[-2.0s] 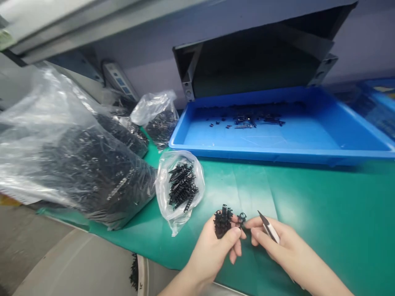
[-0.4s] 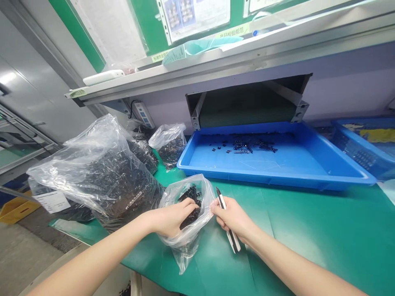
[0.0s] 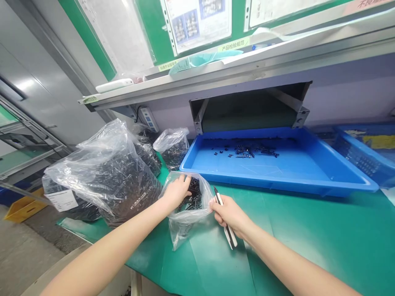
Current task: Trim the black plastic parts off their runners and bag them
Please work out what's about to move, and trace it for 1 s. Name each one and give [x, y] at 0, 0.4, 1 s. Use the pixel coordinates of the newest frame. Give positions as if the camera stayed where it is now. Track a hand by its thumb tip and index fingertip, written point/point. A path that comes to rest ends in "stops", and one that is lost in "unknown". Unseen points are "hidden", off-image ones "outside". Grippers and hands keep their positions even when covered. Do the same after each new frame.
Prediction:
white and black trimming knife: [225, 220] [218, 244] [237, 243]
left hand: [187, 195]/[191, 179] [187, 208]/[189, 202] [192, 213]/[191, 219]
right hand: [211, 205]/[212, 207] [199, 218]/[200, 224] [221, 225]/[220, 225]

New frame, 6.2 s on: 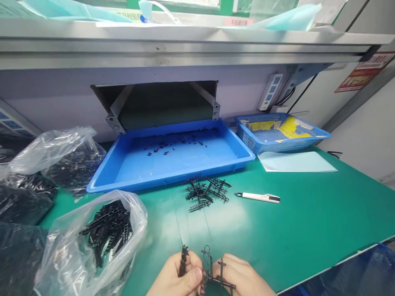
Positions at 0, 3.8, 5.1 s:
bunch of trimmed black parts: hidden [169, 243] [192, 268]
bunch of black plastic runners: [221, 278] [263, 277] hidden
black runner with attached parts: hidden [215, 217] [217, 271]
right hand: [217, 272]/[209, 284] [247, 277]/[234, 277] unknown

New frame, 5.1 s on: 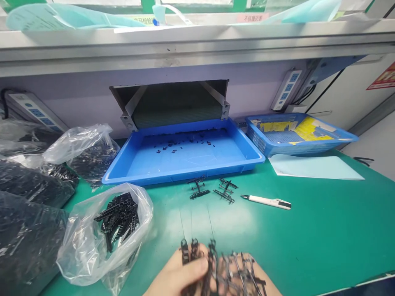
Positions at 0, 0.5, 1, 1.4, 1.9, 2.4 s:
bunch of trimmed black parts: [191, 263] [197, 253] [182, 199] [195, 188] [197, 251] [188, 247]
bunch of black plastic runners: hidden [246, 266] [276, 266] [283, 261] [246, 290] [254, 259]
black runner with attached parts: [216, 270] [216, 247] hidden hidden hidden hidden
black runner with attached parts: [198, 188] [198, 188] [198, 188] [203, 198] [221, 268] [221, 242]
left hand: [205, 251]/[206, 257] [205, 236]/[207, 248] [200, 201]/[193, 199] [193, 192]/[194, 192] [216, 276]/[209, 271] [200, 235]/[201, 232]

